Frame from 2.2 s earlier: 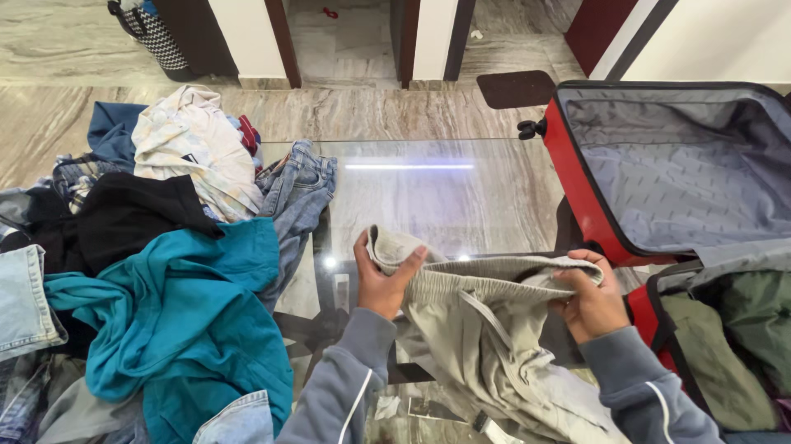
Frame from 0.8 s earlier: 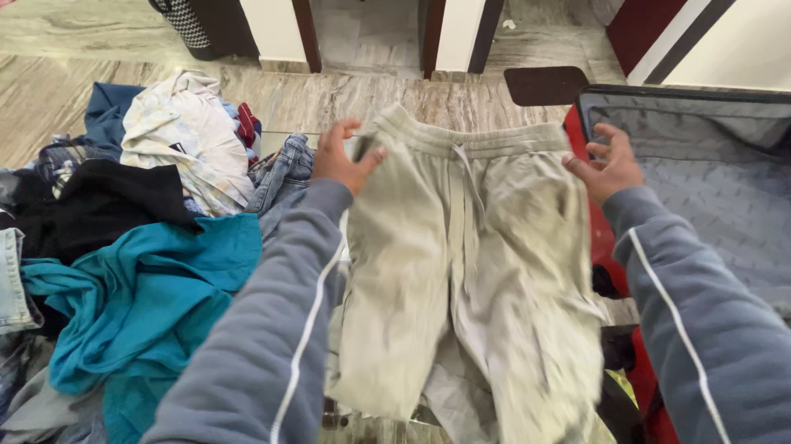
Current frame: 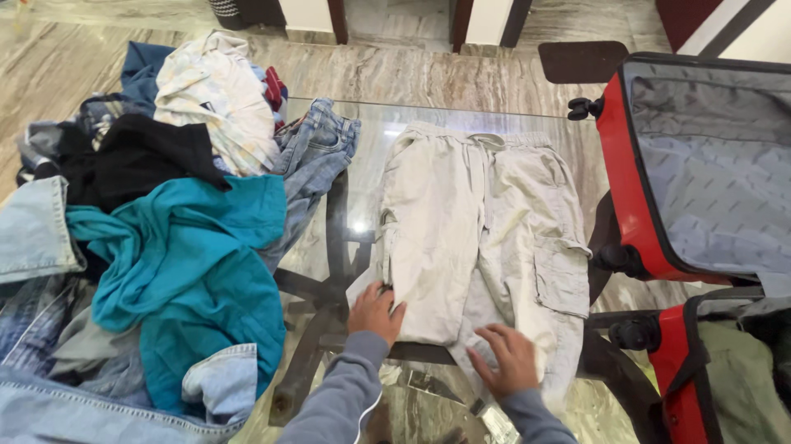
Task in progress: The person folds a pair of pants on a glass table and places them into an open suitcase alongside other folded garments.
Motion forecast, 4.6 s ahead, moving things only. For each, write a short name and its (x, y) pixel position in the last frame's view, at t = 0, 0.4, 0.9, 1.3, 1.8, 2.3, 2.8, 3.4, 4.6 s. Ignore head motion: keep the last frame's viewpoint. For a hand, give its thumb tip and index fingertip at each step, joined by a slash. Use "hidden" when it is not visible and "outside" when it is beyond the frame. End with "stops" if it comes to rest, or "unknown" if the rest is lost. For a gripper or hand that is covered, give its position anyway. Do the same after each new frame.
light beige cargo pants: (476, 247) (484, 266) (481, 273) (473, 276) (479, 271) (476, 291) (467, 277) (473, 252) (449, 233)
left hand: (407, 304)/(393, 292) (400, 279)/(391, 257) (398, 324)/(361, 254) (390, 320)/(355, 243) (376, 311)/(359, 285) (352, 370)/(343, 360) (349, 441)/(330, 420) (444, 225)/(438, 198) (507, 261)/(488, 267)
right hand: (472, 353)/(481, 330) (462, 344)/(441, 322) (415, 381)/(413, 349) (406, 373)/(401, 338) (417, 351)/(415, 316) (436, 420)/(434, 405) (457, 435)/(451, 424) (465, 308)/(481, 265) (501, 294)/(506, 281)

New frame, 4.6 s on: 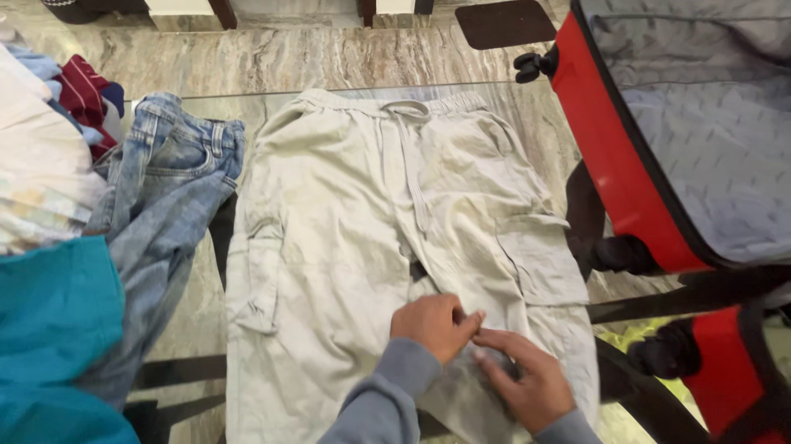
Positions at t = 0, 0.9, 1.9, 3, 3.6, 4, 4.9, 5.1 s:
light beige cargo pants: (395, 277) (417, 341) (395, 322) (404, 257) (407, 254) (399, 252) (356, 330) (365, 335)
left hand: (486, 315)/(458, 323) outside/(558, 443) outside (374, 197)/(349, 161) (380, 176)/(357, 138) (368, 207)/(356, 174) outside outside
right hand: (483, 361)/(486, 338) outside outside/(559, 424) (427, 201)/(447, 168) (434, 171)/(447, 149) (434, 200)/(438, 178) outside outside

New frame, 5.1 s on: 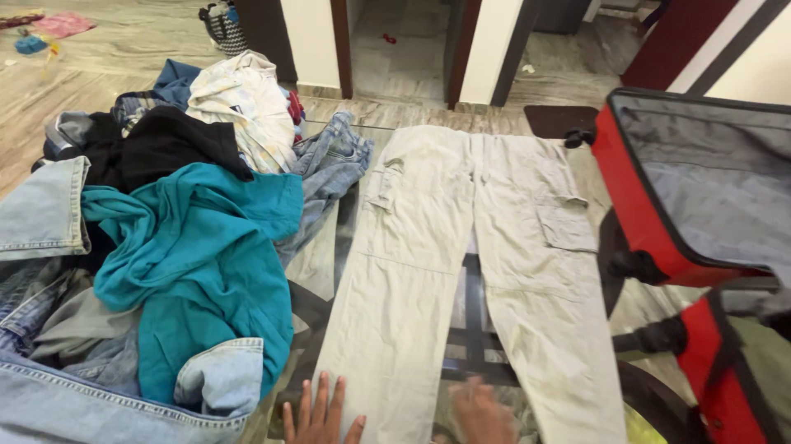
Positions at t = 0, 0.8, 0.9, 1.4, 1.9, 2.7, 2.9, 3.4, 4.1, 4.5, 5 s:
light beige cargo pants: (455, 259) (465, 257) (470, 258) (470, 257) (454, 269) (454, 265) (449, 267) (444, 274) (450, 267) stops
left hand: (361, 414)/(339, 378) (589, 405)/(573, 391) (599, 421)/(590, 412) (560, 435)/(536, 404) outside/(484, 439) outside/(320, 426) (329, 440)/(316, 438) outside outside (321, 433)/(305, 440) (320, 435)/(305, 439)
right hand: (440, 438)/(460, 386) outside/(615, 440) (602, 441)/(610, 431) (610, 440)/(618, 420) outside/(609, 431) outside outside outside outside outside outside

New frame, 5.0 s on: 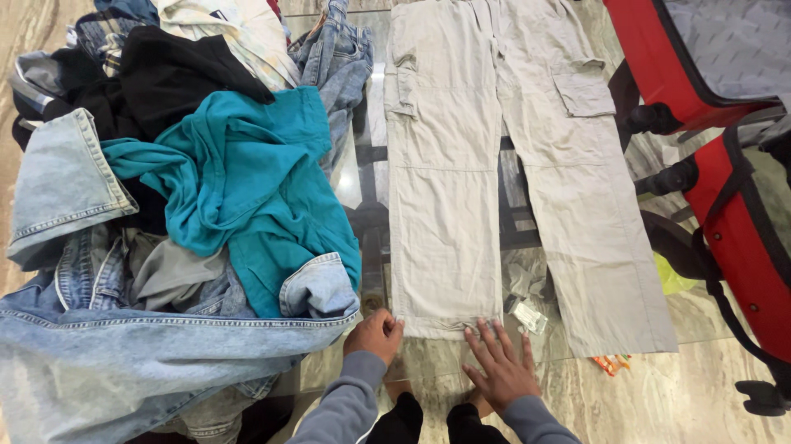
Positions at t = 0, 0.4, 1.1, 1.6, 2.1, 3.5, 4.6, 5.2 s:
light beige cargo pants: (494, 158) (493, 160) (493, 166) (495, 162) (499, 155) (496, 167) (506, 160) (513, 158)
left hand: (402, 322)/(389, 328) (410, 355)/(416, 336) (398, 344)/(405, 336) (406, 318)/(402, 316) (447, 348)/(449, 313) (414, 295)/(412, 294) (453, 340)/(444, 292) (428, 320)/(432, 299)
right hand: (463, 367)/(465, 329) (474, 361)/(473, 329) (494, 351)/(493, 337) (496, 325)/(499, 318) (470, 356)/(463, 323) (498, 304)/(501, 298) (467, 330)/(474, 288) (511, 321)/(504, 300)

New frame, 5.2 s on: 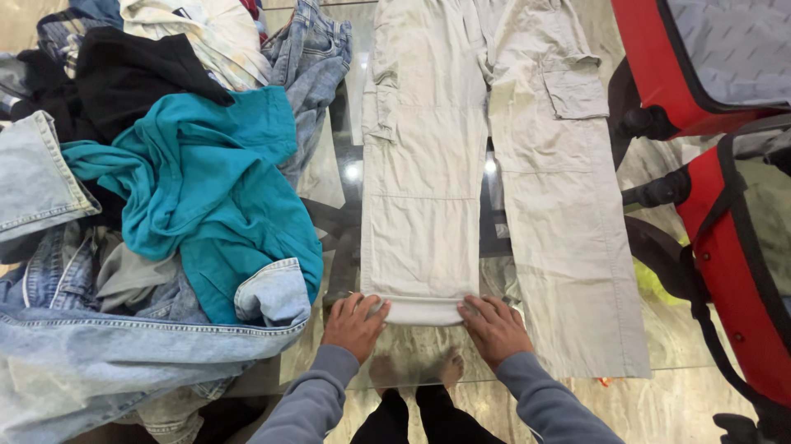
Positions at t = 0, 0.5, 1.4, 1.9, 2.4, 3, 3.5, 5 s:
light beige cargo pants: (478, 158) (477, 141) (467, 155) (463, 147) (465, 142) (465, 132) (464, 127) (469, 146)
left hand: (382, 324)/(388, 304) (381, 280)/(376, 278) (388, 300)/(388, 264) (374, 295)/(380, 271) (365, 295)/(375, 281) (369, 256)/(368, 249) (395, 292)/(392, 251) (360, 305)/(369, 290)
right hand: (469, 328)/(463, 306) (465, 278)/(468, 277) (445, 310)/(451, 270) (451, 305)/(450, 272) (454, 305)/(448, 284) (456, 266)/(460, 255) (411, 297)/(424, 252) (454, 312)/(448, 291)

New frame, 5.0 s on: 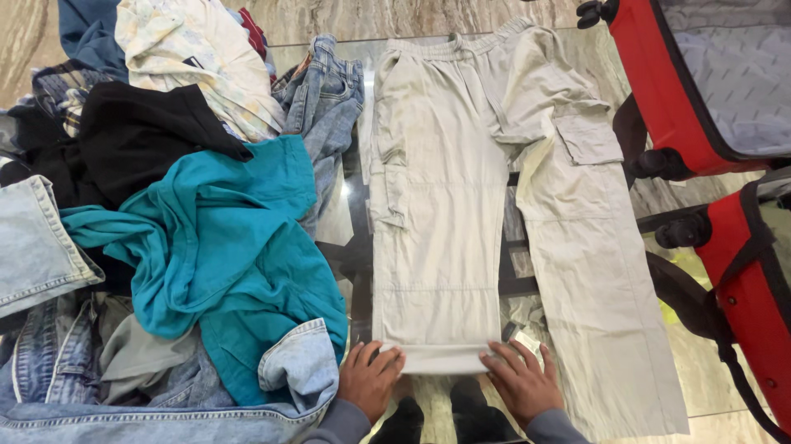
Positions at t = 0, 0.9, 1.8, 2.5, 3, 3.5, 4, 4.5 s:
light beige cargo pants: (498, 203) (500, 199) (498, 201) (495, 186) (496, 185) (497, 178) (495, 170) (492, 167)
left hand: (394, 375)/(403, 357) (434, 378)/(428, 330) (402, 347)/(414, 326) (425, 327)/(429, 289) (404, 318)/(412, 288) (404, 281)/(409, 267) (423, 299)/(419, 262) (427, 303)/(414, 263)
right hand: (491, 376)/(483, 352) (454, 377)/(463, 331) (490, 346)/(483, 320) (451, 329)/(451, 290) (475, 325)/(472, 289) (482, 283)/(479, 269) (439, 301)/(448, 260) (447, 296)/(452, 258)

